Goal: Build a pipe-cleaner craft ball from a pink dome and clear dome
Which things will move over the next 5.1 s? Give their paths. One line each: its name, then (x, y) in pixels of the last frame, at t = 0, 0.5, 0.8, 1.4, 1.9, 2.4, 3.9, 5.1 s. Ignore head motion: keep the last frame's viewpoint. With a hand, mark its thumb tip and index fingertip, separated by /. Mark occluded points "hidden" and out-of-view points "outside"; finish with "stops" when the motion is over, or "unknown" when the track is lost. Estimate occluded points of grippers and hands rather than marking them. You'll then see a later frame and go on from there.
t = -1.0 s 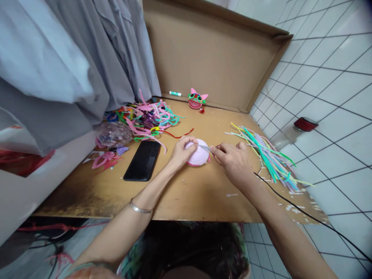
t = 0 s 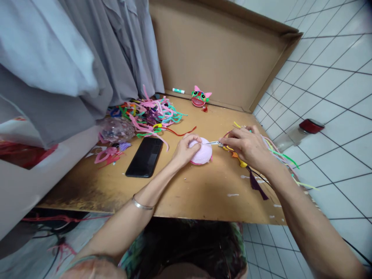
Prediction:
red-handled scissors: (223, 143) (219, 145) (219, 151) (223, 156) (244, 162) (253, 166) (234, 171) (234, 171)
right hand: (227, 143)/(218, 143) (221, 147)/(215, 145) (222, 153)/(217, 150) (226, 161)/(220, 158) (244, 162)/(240, 153) (255, 159)/(252, 156) (207, 145)/(204, 142) (205, 147)/(205, 142)

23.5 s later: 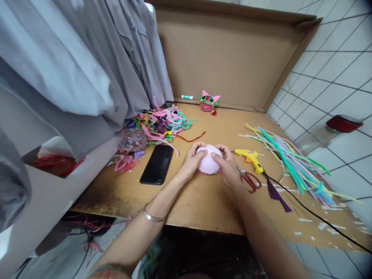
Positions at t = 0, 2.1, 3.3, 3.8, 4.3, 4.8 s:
pink and clear craft ball: (209, 160) (210, 161) (203, 150) (214, 152) (210, 160) (210, 160)
left hand: (207, 153)/(205, 148) (207, 152)/(205, 149) (195, 143)/(203, 140) (202, 145)/(200, 136) (215, 163)/(211, 149) (215, 163)/(211, 148)

